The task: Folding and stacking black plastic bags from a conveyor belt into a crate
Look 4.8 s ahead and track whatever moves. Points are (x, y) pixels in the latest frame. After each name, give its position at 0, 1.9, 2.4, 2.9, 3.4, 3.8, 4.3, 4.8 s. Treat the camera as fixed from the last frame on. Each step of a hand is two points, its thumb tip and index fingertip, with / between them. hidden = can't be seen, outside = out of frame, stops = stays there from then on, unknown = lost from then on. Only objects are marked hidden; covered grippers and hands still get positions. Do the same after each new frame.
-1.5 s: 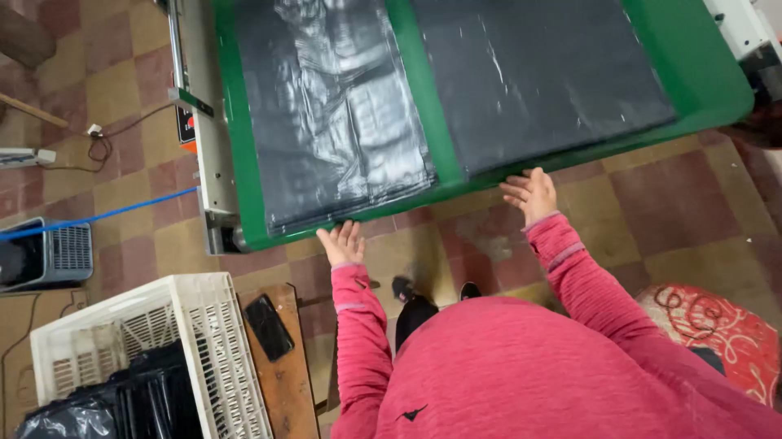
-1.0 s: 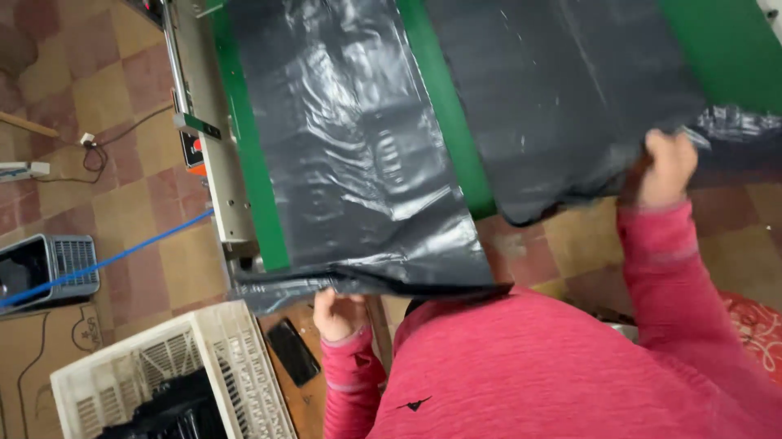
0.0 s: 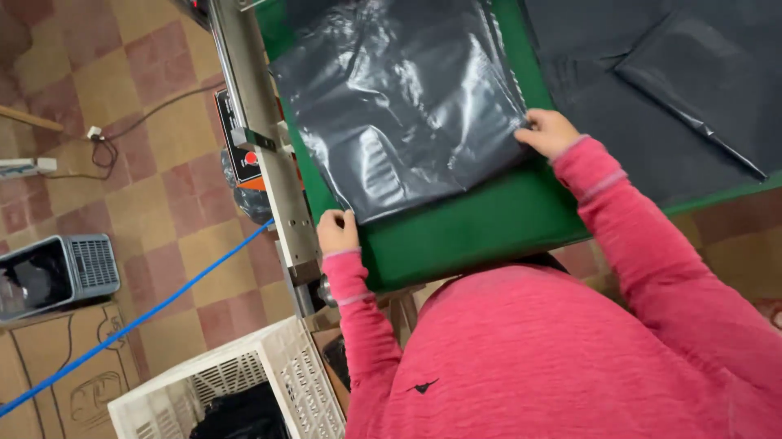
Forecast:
black plastic bag: (397, 110) (437, 123) (429, 150) (435, 150) (458, 183) (457, 163) (448, 168) (448, 168)
black plastic bag: (666, 91) (666, 91) (666, 91) (666, 91) (666, 91) (666, 91) (638, 61) (659, 45)
left hand: (348, 211)/(345, 217) (394, 111)/(403, 98) (315, 139)/(309, 132) (421, 191)/(394, 153) (432, 235)/(423, 237) (396, 185)/(384, 192) (564, 99)/(538, 79) (561, 92)/(552, 103)
right hand: (515, 137)/(520, 133) (473, 34)/(467, 19) (505, 182)/(506, 169) (444, 132)/(453, 91) (453, 251)/(437, 241) (495, 187)/(489, 187) (752, 89)/outside (729, 27)/(743, 22)

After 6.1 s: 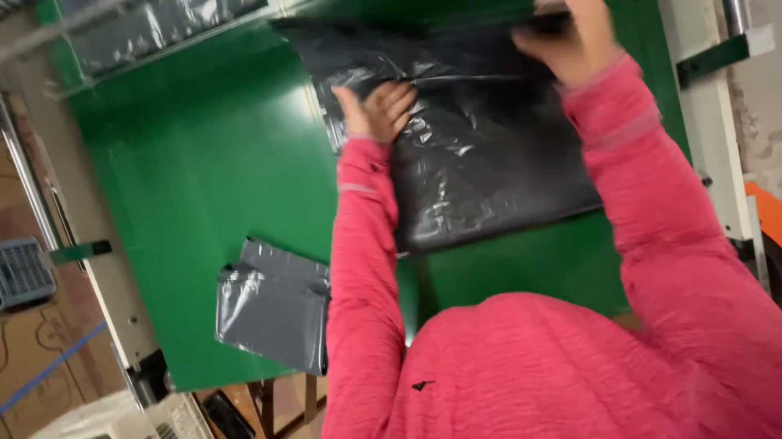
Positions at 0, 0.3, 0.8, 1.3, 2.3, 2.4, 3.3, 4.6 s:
black plastic bag: (275, 305) (275, 305) (275, 305) (275, 305) (272, 317) (288, 292) hidden hidden
black plastic bag: (477, 134) (454, 174) (448, 181) (510, 221) (462, 250) (463, 262) (283, 292) outside
left hand: (345, 92)/(399, 80) (308, 126)/(343, 127) (392, 259)/(388, 242) (480, 194)/(488, 226) (276, 304)/(264, 281) (225, 303)/(205, 303) (198, 274)/(230, 264) outside
right hand: (518, 26)/(523, 23) (551, 166)/(546, 173) (527, 243)/(517, 202) (528, 275)/(520, 260) (508, 249)/(521, 239) (503, 262)/(528, 272) (336, 283)/(342, 266) outside

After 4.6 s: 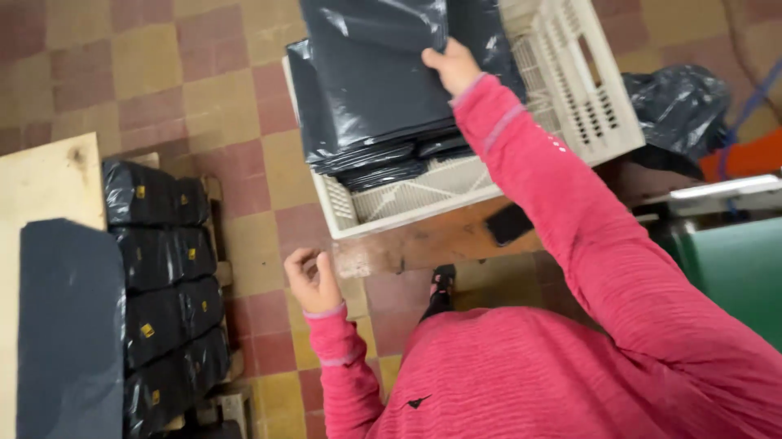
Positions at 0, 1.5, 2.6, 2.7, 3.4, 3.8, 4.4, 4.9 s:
left hand: (323, 256)/(314, 251) (674, 356)/(654, 361) outside outside (743, 261)/(741, 246) outside outside outside/(781, 205)
right hand: (424, 54)/(422, 46) outside outside outside outside outside outside outside

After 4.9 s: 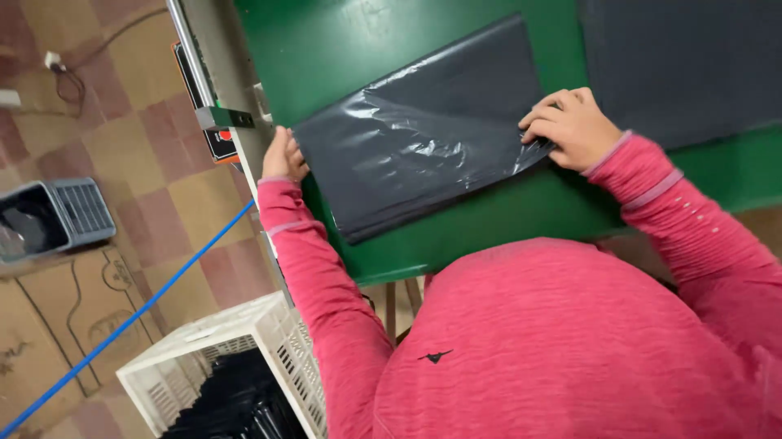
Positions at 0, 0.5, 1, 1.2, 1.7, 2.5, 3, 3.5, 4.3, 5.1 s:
black plastic bag: (422, 132) (437, 123) (463, 172) (471, 147) (464, 162) stops
black plastic bag: (684, 67) (684, 67) (684, 67) (684, 67) (684, 67) outside outside (703, 19) (759, 59) outside
left hand: (279, 130)/(292, 129) (428, 159)/(397, 122) (435, 213)/(433, 221) (375, 152)/(401, 164) (582, 157)/(566, 138) outside outside outside (659, 167)/(645, 154) outside/(742, 47)
right hand: (542, 147)/(531, 138) (434, 100)/(431, 62) (474, 237)/(462, 230) (512, 180)/(506, 175) outside outside outside unknown

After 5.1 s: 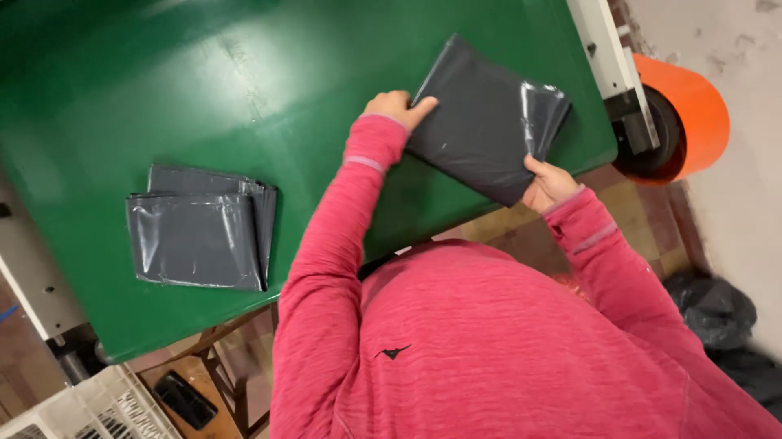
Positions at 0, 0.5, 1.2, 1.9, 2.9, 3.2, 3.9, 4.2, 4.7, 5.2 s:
black plastic bag: (202, 229) (202, 229) (228, 203) hidden hidden hidden hidden hidden hidden hidden
black plastic bag: (486, 122) (531, 151) (325, 206) (220, 210) outside outside outside stops
left hand: (435, 102)/(409, 113) (427, 182)/(422, 172) (155, 207)/(147, 212) (160, 199)/(148, 193) outside outside outside (173, 423)/(164, 416) (196, 381)/(163, 401) (226, 361)/(217, 352)
right hand: (524, 158)/(501, 157) (518, 131)/(511, 123) (357, 209)/(357, 185) (268, 222)/(272, 202) outside outside outside (256, 366)/(255, 362) (365, 295)/(363, 291) (416, 251)/(416, 260)

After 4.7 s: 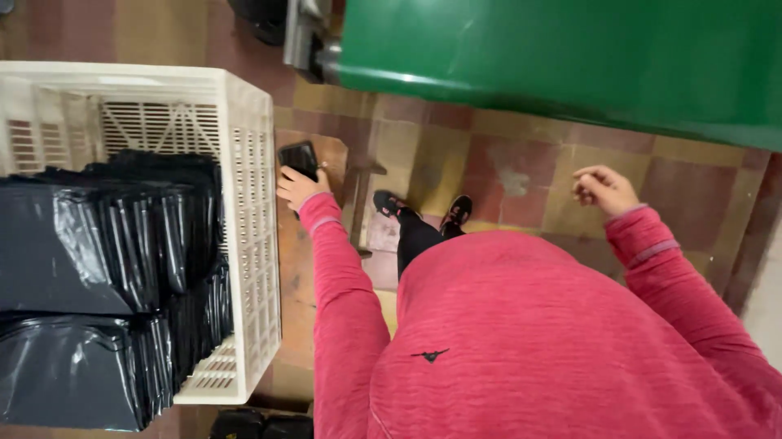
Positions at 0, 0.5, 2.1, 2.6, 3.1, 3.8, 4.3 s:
left hand: (323, 172)/(283, 170) (444, 148)/(428, 137) (602, 13)/(599, 35) outside outside outside outside
right hand: (582, 176)/(577, 172) (762, 135)/(726, 152) (634, 112)/(639, 97) outside outside outside outside

